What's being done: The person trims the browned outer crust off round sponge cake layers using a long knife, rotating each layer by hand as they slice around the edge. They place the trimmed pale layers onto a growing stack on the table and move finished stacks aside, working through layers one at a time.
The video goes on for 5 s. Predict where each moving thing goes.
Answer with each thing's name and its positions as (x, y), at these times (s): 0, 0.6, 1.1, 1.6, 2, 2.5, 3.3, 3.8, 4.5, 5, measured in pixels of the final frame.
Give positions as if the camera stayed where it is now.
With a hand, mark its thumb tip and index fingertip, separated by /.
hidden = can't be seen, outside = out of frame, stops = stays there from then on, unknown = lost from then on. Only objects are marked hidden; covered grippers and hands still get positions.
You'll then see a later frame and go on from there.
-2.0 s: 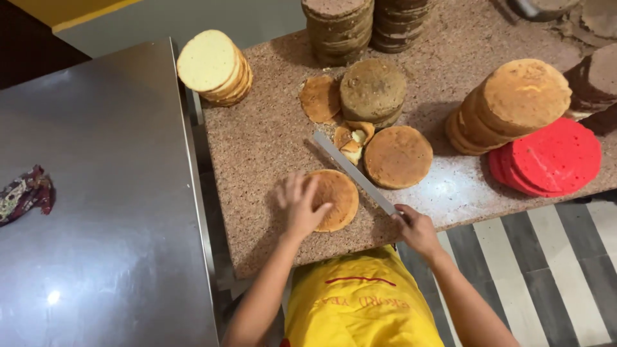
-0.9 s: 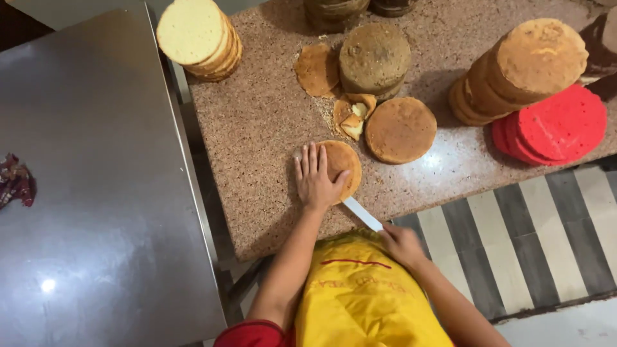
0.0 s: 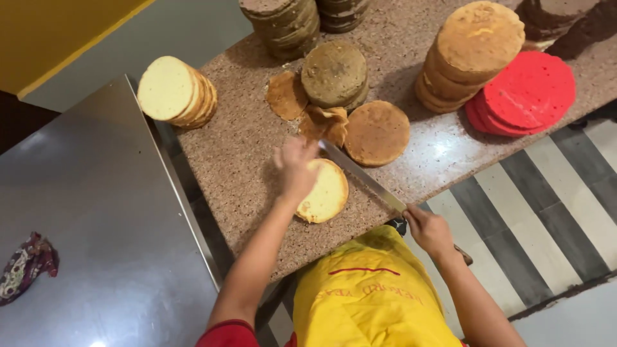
long serrated knife: (384, 195) (380, 219) (374, 208) (331, 211) (344, 240) (387, 209) (377, 213) (345, 217) (399, 220) (416, 231)
large vanilla sponge cake: (318, 191) (316, 190) (321, 183) (323, 178) (324, 186) (317, 182) (330, 180) (331, 178) (325, 175) (324, 174)
pale sponge slice with browned rim: hidden hidden hidden hidden (291, 175) (241, 147) (241, 147) (241, 147) (268, 145) hidden
left hand: (325, 164)/(315, 144) (328, 164)/(313, 154) (323, 177)/(313, 158) (323, 171)/(305, 158) (284, 170)/(276, 161) (339, 170)/(326, 153) (328, 173)/(316, 155) (330, 171)/(313, 156) (267, 153)/(261, 148) (337, 201)/(335, 193)
right hand: (403, 219)/(404, 211) (395, 230)/(393, 225) (387, 217)/(386, 212) (351, 220)/(350, 216) (376, 249)/(376, 243) (404, 228)/(405, 222) (388, 221)/(387, 217) (365, 229)/(367, 225) (425, 250)/(427, 246) (436, 265)/(439, 256)

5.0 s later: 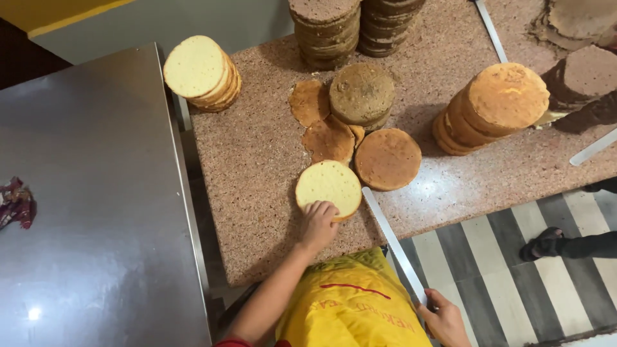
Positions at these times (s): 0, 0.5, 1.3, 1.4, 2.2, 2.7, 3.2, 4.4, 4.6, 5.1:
long serrated knife: (405, 265) (404, 261) (295, 211) (315, 177) (316, 135) (322, 172) (339, 222) (411, 239) (367, 215) (364, 233)
large vanilla sponge cake: (328, 191) (338, 196) (134, 164) (133, 154) (205, 55) (183, 52) stops
large vanilla sponge cake: (388, 159) (388, 159) (388, 159) (388, 159) (388, 159) (388, 159) (378, 164) (336, 198) stops
left hand: (336, 220)/(336, 212) (320, 191)/(310, 189) (110, 184)/(112, 163) (110, 173)/(112, 152) (185, 63)/(188, 66) (297, 114)/(294, 106) (392, 161)/(383, 126) (357, 201)/(335, 167) (356, 200)/(332, 167) (357, 202)/(330, 168)
right hand: (419, 302)/(422, 294) (425, 293)/(415, 291) (321, 225)/(318, 217) (335, 205)/(334, 200) (326, 160)/(326, 151) (340, 197)/(338, 187) (343, 227)/(345, 222) (430, 259)/(429, 249) (386, 236)/(384, 226) (382, 253)/(380, 243)

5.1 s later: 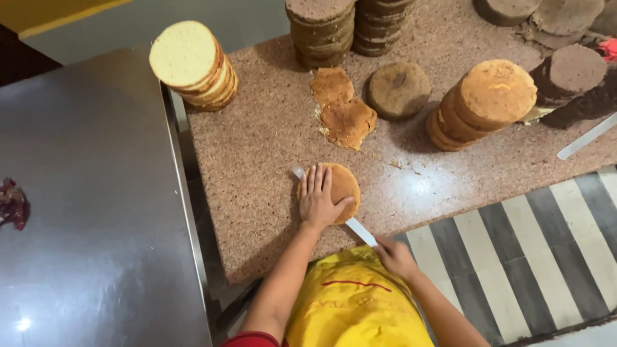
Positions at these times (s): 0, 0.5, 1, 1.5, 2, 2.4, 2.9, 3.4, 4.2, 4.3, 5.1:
long serrated knife: (359, 229) (323, 244) (384, 237) (347, 212) (342, 212) (327, 222) (383, 214) (354, 202) (341, 213) (354, 229) (393, 237)
large vanilla sponge cake: (330, 193) (328, 196) (321, 194) (318, 188) (323, 180) (325, 183) (325, 182) (320, 184) (334, 183) (336, 187) (337, 181)
pale sponge slice with browned rim: hidden hidden hidden hidden hidden hidden (275, 139) (262, 137) (262, 137) (262, 137) (279, 140)
brown cake crust: hidden (329, 203) (338, 121) stops
left hand: (352, 199)/(326, 165) (336, 189)/(326, 179) (345, 190)/(343, 170) (323, 167)/(310, 160) (333, 181)/(326, 164) (335, 182)/(324, 165) (308, 159)/(301, 138) (342, 169)/(327, 155) (338, 178)/(328, 162) (339, 179)/(329, 161) (265, 143)/(250, 133)
right hand: (376, 249)/(374, 240) (351, 255)/(349, 245) (399, 259)/(400, 253) (359, 228)/(358, 221) (356, 225)/(355, 217) (342, 235)/(341, 230) (397, 236)/(399, 230) (368, 225)/(367, 222) (358, 229)/(359, 223) (367, 244)/(368, 238) (405, 267)/(405, 265)

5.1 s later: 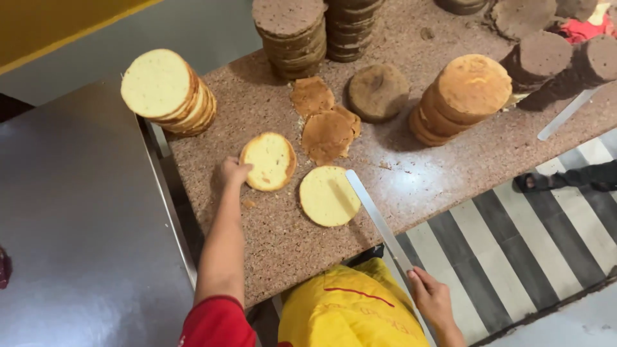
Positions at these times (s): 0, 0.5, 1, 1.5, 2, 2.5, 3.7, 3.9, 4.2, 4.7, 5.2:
long serrated knife: (393, 245) (405, 237) (393, 245) (343, 227) (297, 159) (310, 209) (428, 180) (426, 171) (422, 182) (424, 209) (410, 211)
large vanilla sponge cake: (330, 196) (322, 195) (327, 194) (271, 240) (156, 244) (168, 66) (162, 48) stops
small vanilla sponge cake: (472, 86) (472, 86) (472, 86) (472, 86) (472, 86) (472, 86) (381, 166) (371, 165) (374, 169) (377, 172) (372, 167)
left hand: (253, 167)/(236, 159) (326, 216)/(328, 213) (314, 188)/(300, 186) (252, 258)/(251, 244) (134, 268)/(132, 246) (151, 73)/(153, 69) (368, 172)/(343, 167) (355, 176)/(338, 164) (391, 172)/(369, 146) stops
right hand: (410, 274)/(410, 271) (416, 271)/(421, 258) (417, 270)/(404, 264) (372, 250)/(363, 238) (312, 182)/(319, 182) (339, 221)/(336, 216) (445, 190)/(439, 185) (451, 185)/(446, 180) (457, 200)/(454, 196) (440, 217)/(434, 211) (429, 222)/(423, 217)

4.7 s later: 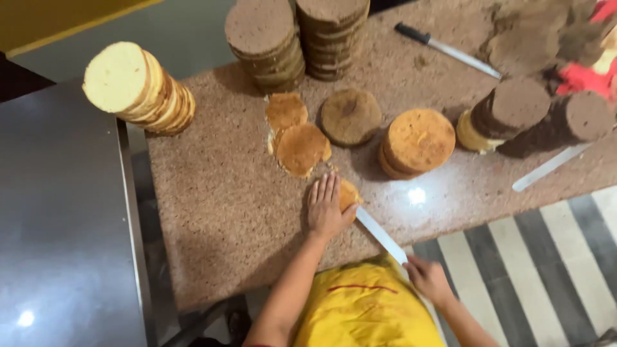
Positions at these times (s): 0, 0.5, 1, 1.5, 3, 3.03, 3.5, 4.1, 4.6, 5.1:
long serrated knife: (386, 241) (371, 241) (395, 212) (382, 215) (395, 244) (393, 243) (398, 250) (381, 222) (370, 218) (374, 246)
small vanilla sponge cake: (335, 200) (333, 193) (336, 196) (343, 190) (345, 205) (345, 205) (345, 205) (344, 204) (345, 195) (335, 197)
small pale sponge slice: hidden hidden hidden hidden (348, 204) (348, 203) (317, 184) (283, 176) stops
left hand: (357, 202)/(335, 171) (356, 200)/(336, 171) (342, 178)/(339, 152) (353, 183)/(342, 169) (318, 186)/(304, 170) (331, 192)/(315, 172) (301, 184)/(291, 175) (361, 192)/(347, 179) (349, 190)/(335, 175) (345, 194)/(337, 178)
right hand: (398, 254)/(395, 245) (386, 255)/(383, 249) (409, 235)/(410, 229) (397, 236)/(396, 231) (417, 253)/(416, 249) (416, 253)/(416, 248) (425, 262)/(424, 257) (406, 242)/(405, 242) (382, 226)/(380, 226) (389, 258)/(389, 253)

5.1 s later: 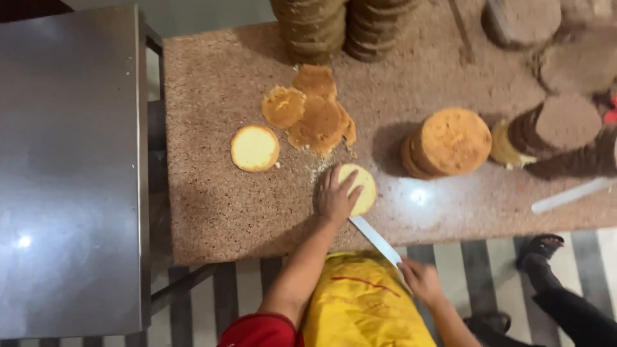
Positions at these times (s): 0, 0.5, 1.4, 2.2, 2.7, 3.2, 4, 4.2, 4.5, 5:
long serrated knife: (381, 244) (359, 244) (414, 239) (401, 226) (340, 157) (368, 175) (405, 197) (409, 213) (379, 200) (379, 237)
small vanilla sponge cake: (351, 189) (351, 187) (354, 186) (319, 207) (227, 213) (243, 213) stops
small vanilla sponge cake: (454, 141) (454, 141) (454, 141) (454, 141) (454, 141) (454, 141) (351, 183) (353, 182) (355, 176) (351, 186)
left hand: (361, 187)/(356, 170) (342, 173)/(328, 152) (364, 196)/(345, 169) (319, 209)/(304, 191) (219, 214)/(217, 203) (405, 138)/(387, 118) (348, 185)/(336, 163) (371, 191)/(357, 158) stops
right hand: (395, 259)/(395, 253) (384, 259)/(385, 256) (423, 275)/(423, 266) (415, 258)/(414, 249) (357, 173)/(358, 170) (388, 196)/(384, 185) (426, 220)/(427, 213) (427, 237)/(426, 231) (397, 225)/(396, 219) (398, 251)/(395, 244)

